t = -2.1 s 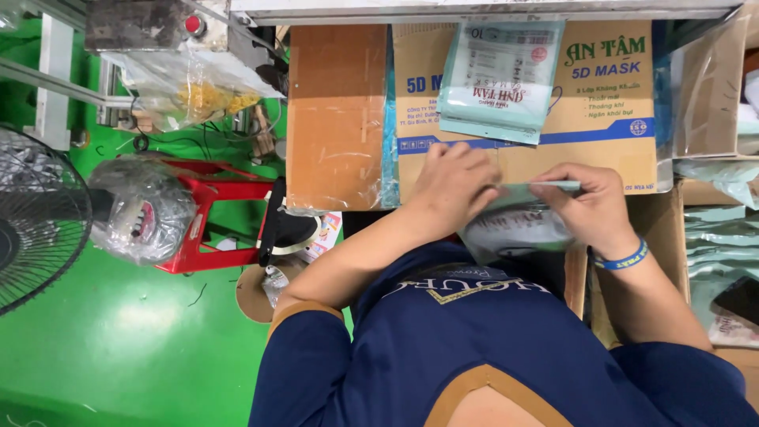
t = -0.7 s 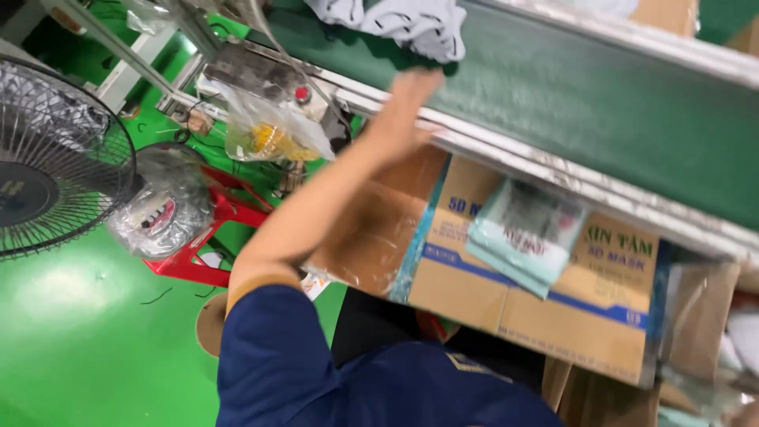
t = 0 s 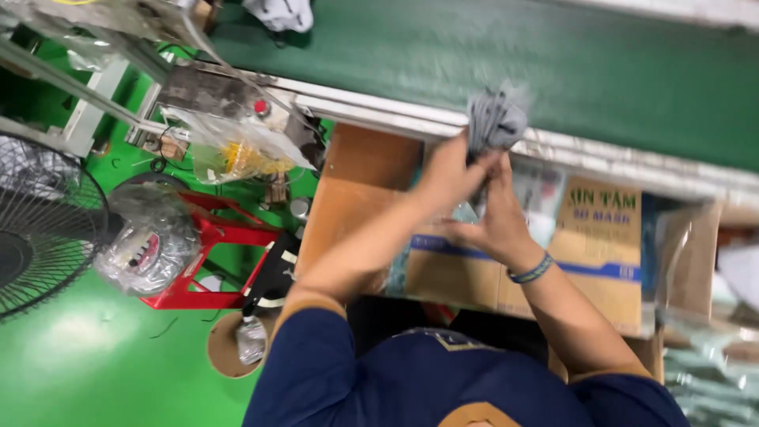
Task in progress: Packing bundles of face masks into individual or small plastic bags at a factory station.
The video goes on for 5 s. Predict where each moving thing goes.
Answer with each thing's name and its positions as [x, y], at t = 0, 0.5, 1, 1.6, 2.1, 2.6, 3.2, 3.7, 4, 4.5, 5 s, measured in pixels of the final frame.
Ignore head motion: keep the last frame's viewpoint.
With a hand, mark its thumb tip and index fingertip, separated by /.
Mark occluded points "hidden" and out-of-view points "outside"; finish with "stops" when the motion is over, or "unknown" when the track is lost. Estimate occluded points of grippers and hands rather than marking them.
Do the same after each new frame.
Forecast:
bundle of grey face masks: [495, 122] [488, 270] [500, 278] [466, 285] [502, 298] [493, 243] [527, 339] [514, 349] [533, 349] [601, 272] [608, 294]
mint-green printed zip bag: [531, 202] [531, 202] [531, 202] [531, 202] [531, 202] [576, 250] [527, 333] [517, 338] [533, 339] [608, 264] [609, 285]
bundle of grey face masks: [280, 12] hidden hidden hidden hidden hidden hidden hidden hidden hidden [372, 28]
left hand: [490, 148]/[481, 124] [484, 304]/[497, 250] [484, 301]/[497, 267] [465, 296]/[478, 262] [497, 309]/[506, 279] [494, 264]/[497, 249] [513, 342]/[522, 330] [507, 330]/[503, 317] [520, 308]/[514, 300] [490, 143]/[489, 93] [401, 21]/[400, 14]
right hand: [455, 215]/[500, 145] [489, 298]/[507, 258] [502, 311]/[503, 282] [528, 258]/[530, 256] [518, 241]/[514, 230] [508, 272]/[514, 242] [512, 339]/[521, 298] [533, 331]/[529, 323] [575, 315]/[573, 313] [632, 234]/[672, 214] [527, 214]/[528, 193]

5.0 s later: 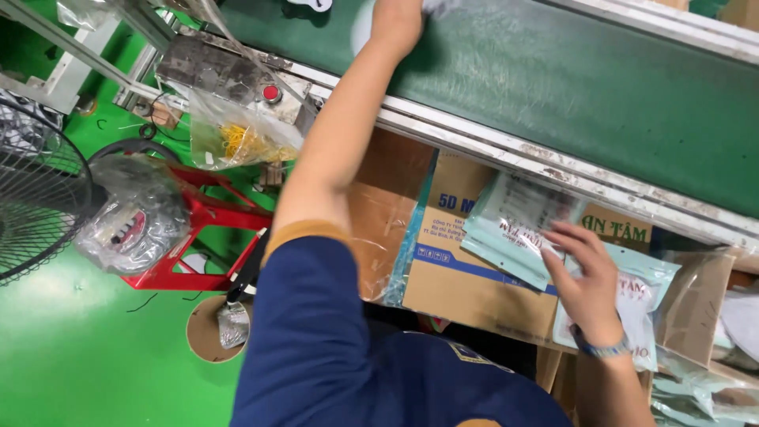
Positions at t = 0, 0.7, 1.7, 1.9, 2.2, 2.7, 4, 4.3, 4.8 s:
bundle of grey face masks: [391, 17] [473, 303] [490, 298] [493, 319] [472, 327] [474, 329] [502, 268] [514, 341] [507, 413]
mint-green printed zip bag: [522, 225] [522, 225] [522, 225] [522, 225] [522, 225] [522, 225] [558, 279] [514, 320] [493, 384]
left hand: [424, 7]/outside [460, 335]/[469, 263] [472, 324]/[475, 283] [463, 332]/[478, 291] [463, 312]/[477, 284] [442, 341]/[455, 316] [482, 278]/[485, 264] [480, 341]/[500, 327] [493, 391]/[499, 363]
right hand: [549, 249]/[553, 228] [472, 316]/[493, 280] [504, 312]/[501, 299] [493, 333]/[502, 307] [489, 329]/[491, 289] [484, 327]/[486, 305] [485, 306]/[496, 273] [469, 375]/[469, 337] [510, 380]/[507, 368]

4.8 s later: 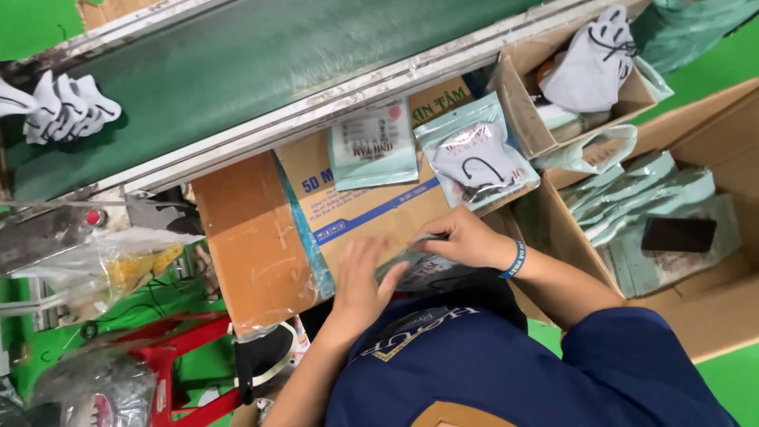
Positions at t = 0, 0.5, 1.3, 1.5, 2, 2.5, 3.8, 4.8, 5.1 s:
mint-green printed zip bag: [476, 154] [476, 154] [467, 154] [465, 154] [526, 32] hidden hidden hidden hidden
bundle of grey face masks: [429, 272] [427, 282] [462, 173] [463, 159] [529, 7] hidden hidden hidden hidden
mint-green printed zip bag: [425, 266] [423, 274] [456, 161] [464, 146] outside hidden hidden hidden hidden
bundle of grey face masks: [69, 109] [69, 109] [69, 109] [69, 109] [69, 109] hidden [331, 220] [340, 232] [335, 231]
left hand: [400, 262]/[387, 238] [396, 276]/[386, 276] [384, 243]/[373, 222] [380, 254]/[376, 240] [361, 260]/[358, 249] unknown
right hand: [421, 249]/[414, 242] [432, 246]/[418, 243] [474, 112]/[478, 111] [475, 124]/[503, 100] [522, 40]/[539, 44] [472, 74]/[468, 78] [356, 219]/[340, 173] [370, 211]/[353, 187] [377, 209]/[361, 184]

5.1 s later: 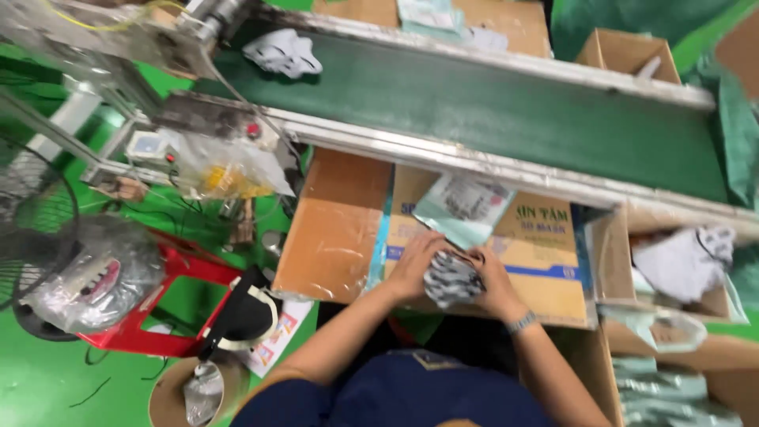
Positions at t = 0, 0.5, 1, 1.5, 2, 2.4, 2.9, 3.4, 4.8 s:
bundle of grey face masks: [452, 278] [456, 275] [447, 270] [450, 279] [437, 252] [440, 245] [462, 243] [511, 301] [520, 347]
mint-green printed zip bag: [464, 208] [464, 208] [464, 208] [475, 202] [475, 238] [487, 232] [484, 239] [515, 299] [517, 336]
left hand: [443, 276]/[446, 245] [441, 299]/[449, 254] [433, 274]/[444, 236] [441, 280]/[449, 252] [428, 255]/[439, 240] [436, 251]/[439, 238] [447, 258]/[454, 247] [436, 326]/[442, 310] [476, 331]/[474, 306]
right hand: [462, 285]/[463, 257] [438, 297]/[437, 279] [454, 241]/[453, 238] [457, 235]/[459, 219] [473, 230]/[462, 225] [443, 252]/[450, 219] [454, 274]/[456, 242] [450, 340]/[447, 313] [543, 321]/[537, 312]

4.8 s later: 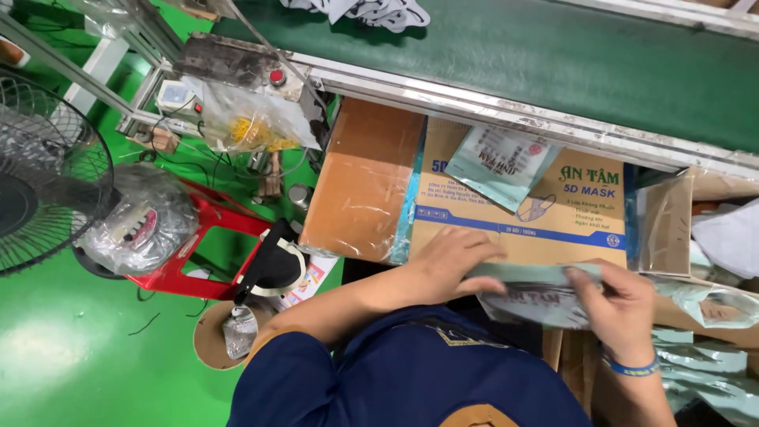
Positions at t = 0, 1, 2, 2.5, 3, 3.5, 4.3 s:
bundle of grey face masks: [374, 12] [374, 12] [471, 142] [505, 189] [488, 204] [470, 221] [429, 210]
left hand: [495, 284]/[494, 258] [414, 118]/[409, 66] [483, 166]/[476, 150] [467, 236]/[444, 224] [460, 218]/[465, 142] [463, 228]/[472, 188] [407, 222]/[414, 207]
right hand: [573, 276]/[567, 267] [594, 192]/[585, 192] [467, 194]/[473, 158] [490, 225]/[491, 207] [482, 232]/[487, 200] [473, 223]/[475, 203] [487, 195]/[485, 184]

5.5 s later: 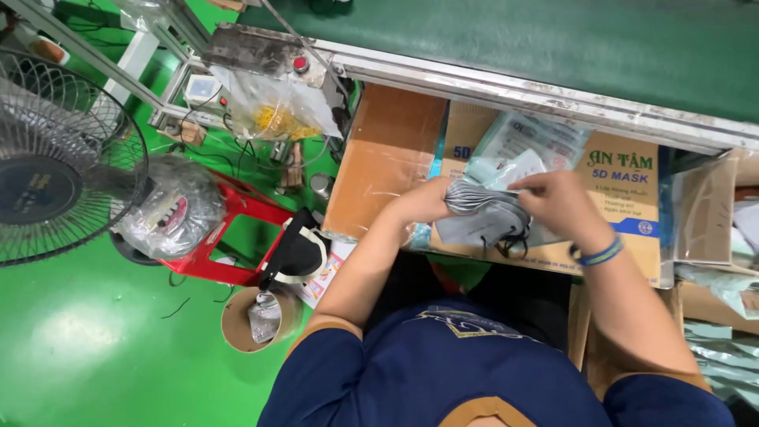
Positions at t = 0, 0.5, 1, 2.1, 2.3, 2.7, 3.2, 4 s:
bundle of grey face masks: [484, 213] [509, 201] [524, 218] hidden hidden [525, 314] [744, 185] hidden
mint-green printed zip bag: [528, 190] [550, 203] [516, 220] [509, 295] [513, 300] [526, 302] [745, 172] hidden
bundle of grey face masks: hidden hidden hidden [450, 1] [450, 1] [450, 1] outside outside
left hand: [476, 216]/[482, 202] [491, 212]/[491, 199] [490, 241]/[503, 234] [485, 288]/[496, 280] [474, 292]/[478, 284] [482, 304]/[475, 293] [471, 235]/[463, 233] outside
right hand: [520, 198]/[511, 191] [492, 220]/[504, 186] [487, 260]/[485, 219] [508, 299]/[512, 285] [537, 303]/[536, 285] [564, 302]/[557, 291] [592, 245]/[582, 228] [527, 141]/[526, 133]

